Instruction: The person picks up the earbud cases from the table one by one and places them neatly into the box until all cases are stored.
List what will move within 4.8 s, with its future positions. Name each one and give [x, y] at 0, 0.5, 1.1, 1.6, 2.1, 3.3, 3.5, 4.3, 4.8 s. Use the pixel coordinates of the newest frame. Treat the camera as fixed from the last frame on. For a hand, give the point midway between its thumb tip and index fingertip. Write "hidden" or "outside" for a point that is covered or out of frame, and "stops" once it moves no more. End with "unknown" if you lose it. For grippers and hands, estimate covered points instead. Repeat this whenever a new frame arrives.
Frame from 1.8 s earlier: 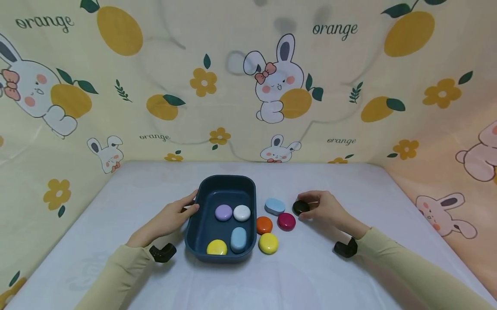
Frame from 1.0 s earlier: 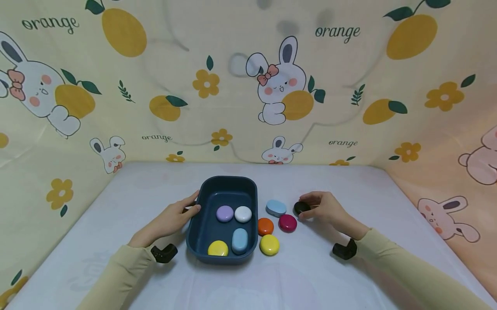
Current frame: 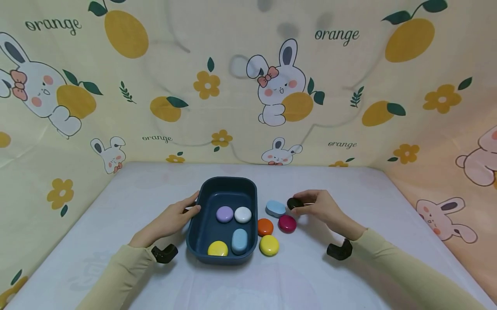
black round earbud case: [295, 204] [280, 203] [254, 205] [240, 217] [231, 221] [227, 230] stops
right hand: [297, 203] [283, 203] [257, 205] [242, 217] [233, 219] [276, 201] [282, 204] [290, 214] [292, 216]

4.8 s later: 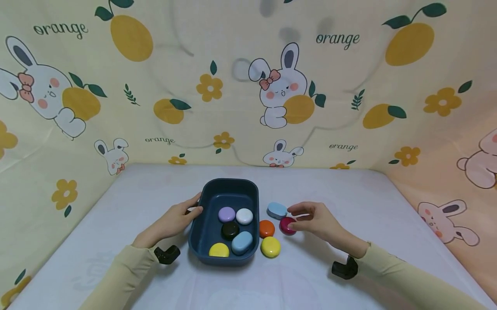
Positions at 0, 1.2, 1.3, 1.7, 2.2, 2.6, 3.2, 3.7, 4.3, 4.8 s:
magenta round earbud case: [288, 226] [288, 226] [288, 226] [288, 226] [288, 226] [288, 226] [289, 226] [284, 210] [253, 199] [246, 195]
right hand: [293, 217] [293, 219] [293, 220] [293, 223] [293, 224] [292, 224] [292, 225] [287, 211] [257, 198] [261, 192]

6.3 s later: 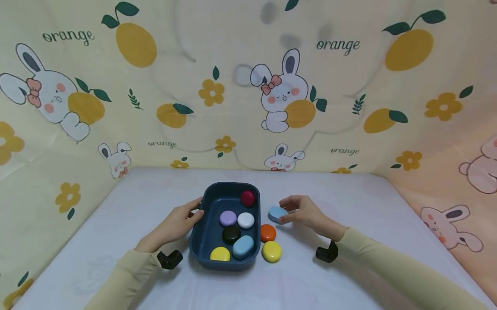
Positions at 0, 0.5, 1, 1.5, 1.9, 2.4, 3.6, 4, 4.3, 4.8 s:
light blue oval earbud case: [278, 214] [278, 214] [279, 215] [279, 203] [259, 207] [228, 219] [204, 247] stops
left hand: [208, 203] [209, 203] [209, 203] [209, 203] [209, 203] [209, 203] [207, 213] [206, 216] stops
right hand: [283, 212] [283, 215] [284, 215] [284, 204] [265, 207] [234, 219] [284, 218] [292, 221] [288, 237] [275, 247]

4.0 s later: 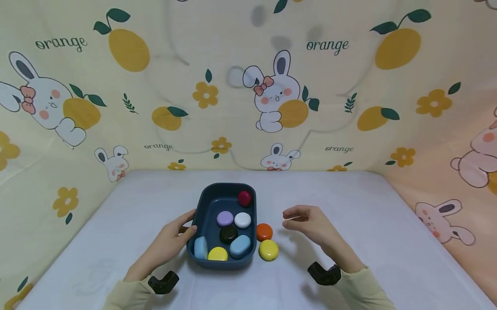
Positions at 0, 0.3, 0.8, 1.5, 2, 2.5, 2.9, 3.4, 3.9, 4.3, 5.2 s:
yellow round earbud case: [269, 251] [269, 251] [269, 251] [266, 249] [268, 247] [274, 231] [274, 224] [271, 220] [266, 214] [257, 204] [236, 201]
right hand: [286, 220] [283, 236] [271, 246] [269, 251] [270, 247] [277, 231] [277, 224] [274, 219] [269, 214] [260, 204] [245, 192]

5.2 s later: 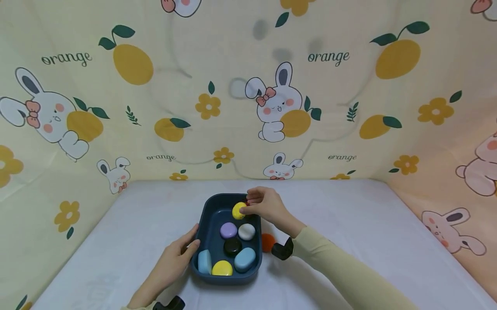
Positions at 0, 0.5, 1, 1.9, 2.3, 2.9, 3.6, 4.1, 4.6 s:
yellow round earbud case: [240, 211] [222, 214] stops
orange round earbud case: [268, 243] [268, 243] [268, 243] [268, 243] [268, 243] [269, 242] [261, 216] [240, 229] hidden
right hand: [249, 202] [259, 200] [267, 199] [273, 227] [270, 236] [271, 242] [264, 216] [244, 228] unknown

